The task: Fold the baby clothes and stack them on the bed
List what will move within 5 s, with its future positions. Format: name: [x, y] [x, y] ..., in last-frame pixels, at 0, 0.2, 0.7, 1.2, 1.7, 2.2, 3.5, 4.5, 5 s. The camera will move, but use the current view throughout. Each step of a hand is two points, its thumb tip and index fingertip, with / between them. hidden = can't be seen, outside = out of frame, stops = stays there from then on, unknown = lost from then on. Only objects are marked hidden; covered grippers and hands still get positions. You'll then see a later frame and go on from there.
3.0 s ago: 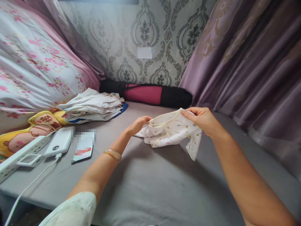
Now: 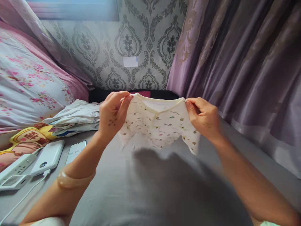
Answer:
white patterned long-sleeve baby shirt: [157, 124] [153, 138] [155, 157] [155, 153] [155, 142] [156, 140] stops
left hand: [132, 98]/[132, 97] [137, 101]/[135, 104] [143, 129]/[142, 132] [146, 126]/[144, 128] [146, 119]/[144, 122] [153, 120]/[151, 119] [173, 130]/[170, 123] [176, 134]/[172, 125] [176, 133]/[172, 125]
right hand: [187, 102]/[183, 103] [183, 104]/[181, 109] [168, 130]/[167, 132] [166, 128]/[166, 129] [164, 121]/[165, 122] [173, 115]/[171, 123] [194, 136]/[197, 136] [198, 130]/[199, 132] [189, 125]/[189, 124]

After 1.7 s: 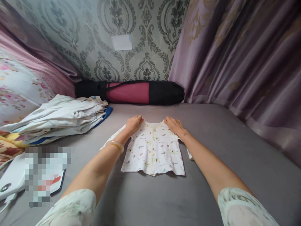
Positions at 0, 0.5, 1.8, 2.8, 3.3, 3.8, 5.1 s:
left hand: [144, 119]/[141, 121] [151, 120]/[150, 118] [176, 132]/[172, 124] [180, 138]/[175, 126] [180, 137]/[175, 125] [146, 146]/[149, 140] [117, 140]/[117, 139]
right hand: [165, 121]/[166, 122] [177, 113]/[174, 123] [202, 142]/[207, 141] [207, 133]/[207, 134] [197, 127]/[196, 125] [165, 130]/[170, 124] [134, 128]/[135, 123]

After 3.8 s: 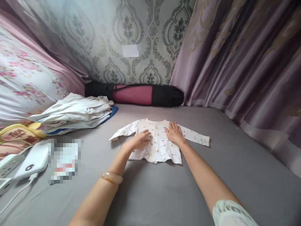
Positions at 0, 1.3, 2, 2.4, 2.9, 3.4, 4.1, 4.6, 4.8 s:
left hand: [148, 140]/[151, 136] [122, 135]/[122, 135] unknown
right hand: [166, 128]/[170, 123] [138, 125]/[138, 121] [135, 125]/[138, 120] [132, 126]/[137, 120] [133, 126]/[136, 121] [134, 124]/[137, 120] [146, 122]/[148, 116] [157, 125]/[162, 120] [163, 123]/[163, 119]

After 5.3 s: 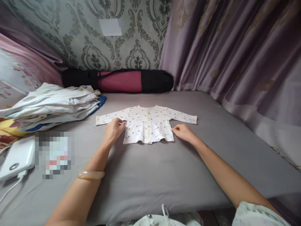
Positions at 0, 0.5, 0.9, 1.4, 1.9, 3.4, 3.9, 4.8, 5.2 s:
left hand: [125, 123]/[123, 124] [130, 137]/[125, 140] [130, 135]/[125, 134] [127, 136]/[128, 133] [143, 126]/[145, 124] [155, 127]/[149, 120] [154, 127]/[149, 120] [154, 127]/[149, 120] [151, 125]/[145, 119]
right hand: [172, 129]/[174, 133] [171, 135]/[172, 137] [171, 136]/[172, 138] [176, 135]/[171, 129] [154, 125]/[155, 119] [148, 110]/[147, 112] [148, 109]/[146, 109] [148, 106]/[149, 107] [142, 111]/[140, 107]

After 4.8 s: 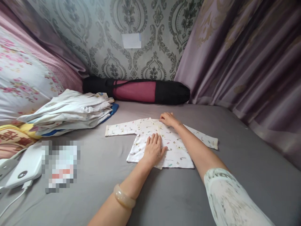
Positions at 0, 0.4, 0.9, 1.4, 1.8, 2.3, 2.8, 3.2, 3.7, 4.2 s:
left hand: [166, 147]/[160, 137] [162, 143]/[156, 135] [164, 143]/[158, 134] [166, 148]/[162, 137] [170, 153]/[169, 143] [174, 144]/[172, 141] [181, 133]/[183, 129] [184, 136]/[182, 126] [187, 139]/[184, 125] [169, 124]/[166, 123]
right hand: [160, 119]/[161, 121] [153, 126]/[152, 120] [162, 124]/[163, 118] [174, 130]/[176, 124] [187, 123]/[184, 120] [213, 138]/[211, 136] [211, 137]/[213, 136] [215, 124]/[215, 125] [206, 119]/[207, 119] [190, 118]/[191, 119]

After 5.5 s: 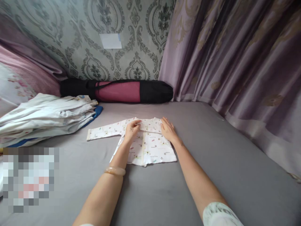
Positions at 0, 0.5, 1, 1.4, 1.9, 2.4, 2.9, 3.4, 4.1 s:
left hand: [140, 126]/[141, 121] [137, 128]/[141, 122] [137, 130]/[141, 123] [137, 130]/[140, 125] [134, 126]/[135, 123] [132, 127]/[135, 124] [132, 129]/[134, 123] [127, 126]/[129, 121] [120, 124]/[122, 120]
right hand: [162, 124]/[160, 119] [156, 128]/[158, 121] [156, 127]/[160, 121] [156, 127]/[160, 121] [143, 129]/[146, 122] [140, 128]/[143, 121] [136, 131]/[137, 124] [129, 126]/[132, 120] [135, 125]/[136, 119]

